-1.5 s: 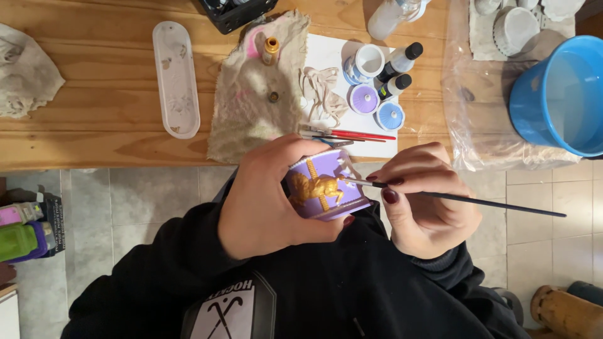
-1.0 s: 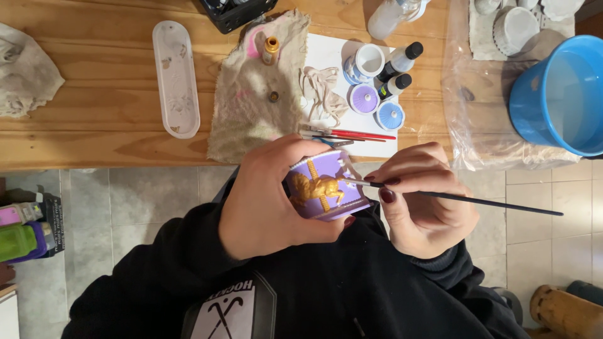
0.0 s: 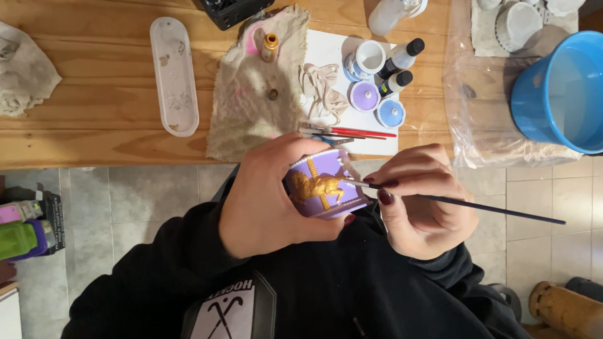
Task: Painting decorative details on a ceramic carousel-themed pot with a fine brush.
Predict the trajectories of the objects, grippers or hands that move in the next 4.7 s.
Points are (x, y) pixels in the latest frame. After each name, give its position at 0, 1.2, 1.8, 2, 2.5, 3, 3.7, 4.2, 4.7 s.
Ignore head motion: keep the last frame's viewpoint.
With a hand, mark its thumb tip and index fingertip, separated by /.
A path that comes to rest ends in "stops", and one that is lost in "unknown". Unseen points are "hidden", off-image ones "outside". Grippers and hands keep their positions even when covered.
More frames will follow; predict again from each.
purple ceramic carousel pot: (324, 185) (326, 193) (324, 198) (324, 198) (324, 198) stops
fine black-handled paintbrush: (451, 201) (470, 139) (463, 130) (460, 130) (456, 129) (452, 128) stops
left hand: (342, 219)/(333, 159) (331, 237)/(322, 177) (329, 236)/(297, 192) (327, 235)/(295, 194) (326, 233)/(295, 197) (326, 234)/(291, 191) (326, 236)/(299, 188) stops
right hand: (380, 187)/(391, 185) (416, 184)/(418, 169) (391, 176)/(397, 160) (388, 176)/(395, 158) (384, 177)/(391, 159) (386, 178)/(389, 160) (384, 177)/(385, 164) (380, 177)/(383, 166) (384, 177)/(389, 162)

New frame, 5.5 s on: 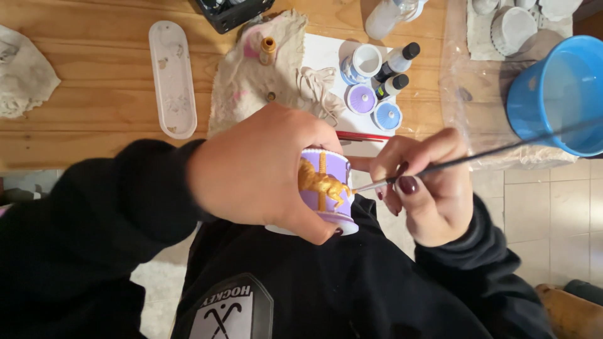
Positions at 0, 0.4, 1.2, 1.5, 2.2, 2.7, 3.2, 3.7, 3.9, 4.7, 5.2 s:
purple ceramic carousel pot: (322, 190) (325, 196) (325, 197) (325, 196) (323, 202) (355, 169) (342, 124) (355, 135) (354, 136) (342, 131) (344, 135)
fine black-handled paintbrush: (481, 155) (482, 195) (476, 213) (475, 213) (487, 231) (496, 256) (405, 167) (414, 172) (428, 171) (493, 220) (469, 253)
left hand: (327, 237)/(315, 179) (327, 246)/(333, 180) (327, 246)/(333, 180) (329, 246)/(333, 180) (312, 251)/(353, 179) (341, 210)/(338, 154) (318, 136)/(322, 95) (319, 152)/(341, 136) (322, 152)/(344, 133) (323, 176)/(338, 148) (339, 189)/(355, 154)
right hand: (400, 180)/(408, 165) (413, 205)/(424, 189) (406, 215)/(421, 199) (407, 216)/(420, 200) (414, 227)/(430, 212) (453, 239)/(475, 236) (394, 162)/(393, 135) (411, 173)/(407, 132) (414, 176)/(415, 136) (468, 209)/(468, 195) (419, 203)/(433, 206)

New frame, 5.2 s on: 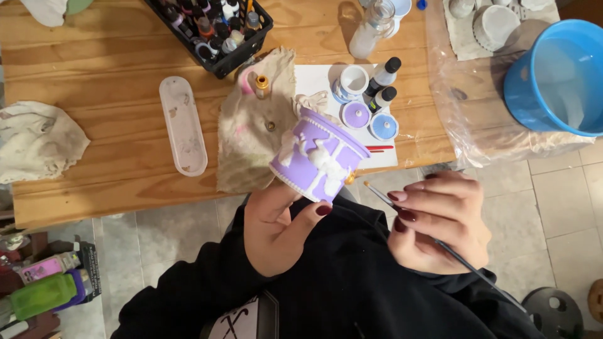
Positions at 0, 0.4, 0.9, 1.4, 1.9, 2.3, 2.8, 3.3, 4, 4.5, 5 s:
fine black-handled paintbrush: (447, 249) (415, 242) (410, 242) (412, 240) (409, 240) (410, 239) (411, 240) (410, 240) (453, 236) (425, 239) (422, 239)
left hand: (322, 206)/(331, 172) (321, 202)/(325, 174) (321, 204)/(325, 185) (323, 202)/(324, 189) (321, 202)/(325, 189) (323, 201)/(326, 187) (322, 201)/(325, 182) (321, 199)/(325, 183) (305, 180)/(317, 150) (308, 191)/(324, 164) (310, 196)/(323, 171)
right hand: (394, 208)/(408, 209) (375, 200)/(387, 210) (375, 201)/(382, 209) (375, 200)/(384, 208) (373, 199)/(380, 207) (373, 200)/(380, 208) (373, 199)/(381, 208) (372, 200)/(379, 208) (426, 211)/(437, 215) (386, 200)/(401, 206) (386, 199)/(398, 207)

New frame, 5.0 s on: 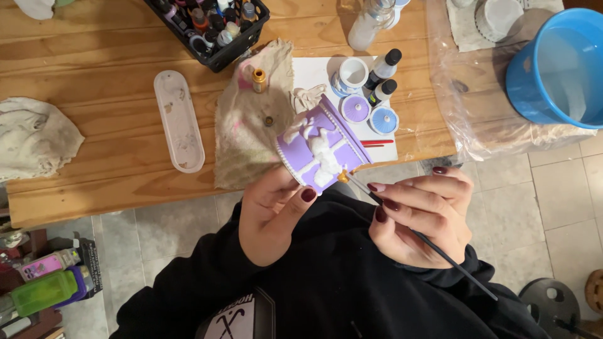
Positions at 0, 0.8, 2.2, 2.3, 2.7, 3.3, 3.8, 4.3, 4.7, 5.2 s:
fine black-handled paintbrush: (420, 235) (419, 238) (419, 238) (419, 238) (418, 238) (421, 240) (433, 241) (423, 238) stops
right hand: (384, 195)/(396, 203) (382, 199)/(394, 210) (385, 199)/(395, 209) (382, 199)/(392, 207) (379, 201)/(390, 209) (386, 199)/(396, 211) (394, 204)/(410, 210) (384, 198)/(400, 205) (381, 202)/(396, 207) (386, 201)/(399, 208)

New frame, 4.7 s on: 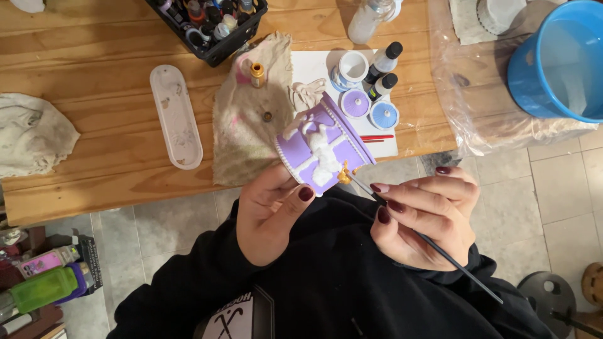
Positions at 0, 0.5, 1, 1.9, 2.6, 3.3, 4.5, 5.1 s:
purple ceramic carousel pot: (323, 146) (324, 146) (323, 145) (319, 142) (218, 133) (240, 148) (255, 122) (315, 161)
fine black-handled paintbrush: (424, 236) (426, 236) (429, 238) (425, 231) (308, 109) (288, 123) (405, 80) (449, 259)
left hand: (308, 191)/(322, 159) (309, 190)/(321, 160) (310, 194)/(321, 170) (309, 191)/(321, 165) (208, 152)/(210, 135) (228, 156)/(236, 157) (248, 155)/(253, 133) (314, 217)/(317, 187)
right hand: (381, 198)/(396, 204) (386, 198)/(399, 205) (381, 201)/(396, 204) (383, 193)/(397, 200) (297, 121)/(292, 119) (283, 127)/(279, 125) (376, 87)/(377, 78) (386, 224)/(401, 227)

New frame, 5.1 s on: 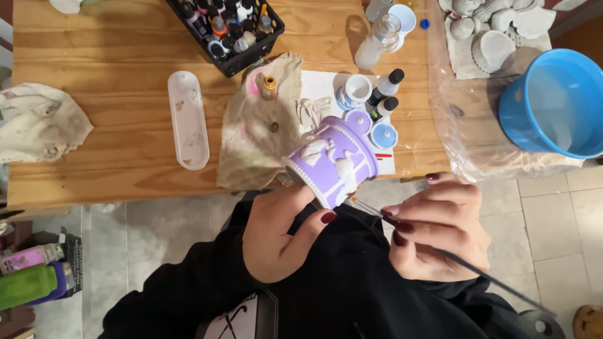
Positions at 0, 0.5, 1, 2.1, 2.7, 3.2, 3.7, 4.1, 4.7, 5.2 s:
purple ceramic carousel pot: (332, 161) (335, 167) (334, 165) (334, 166) (334, 166) (246, 118) (238, 116) (237, 113) (261, 123) (333, 161)
fine black-handled paintbrush: (452, 256) (459, 267) (453, 265) (446, 262) (441, 264) (405, 111) (286, 93) (287, 95) (389, 65) (476, 219)
left hand: (327, 214)/(331, 185) (334, 222)/(335, 197) (334, 220)/(334, 197) (333, 219)/(335, 196) (334, 220)/(335, 194) (253, 169)/(258, 145) (237, 145)/(241, 119) (241, 142)/(241, 116) (260, 162)/(260, 130) (329, 218)/(331, 194)
right hand: (393, 224)/(409, 225) (399, 228)/(412, 231) (396, 229)/(411, 233) (391, 229)/(404, 232) (386, 228)/(400, 232) (399, 107)/(399, 102) (279, 106)/(275, 93) (280, 108)/(278, 102) (373, 75)/(372, 70) (427, 217)/(429, 207)

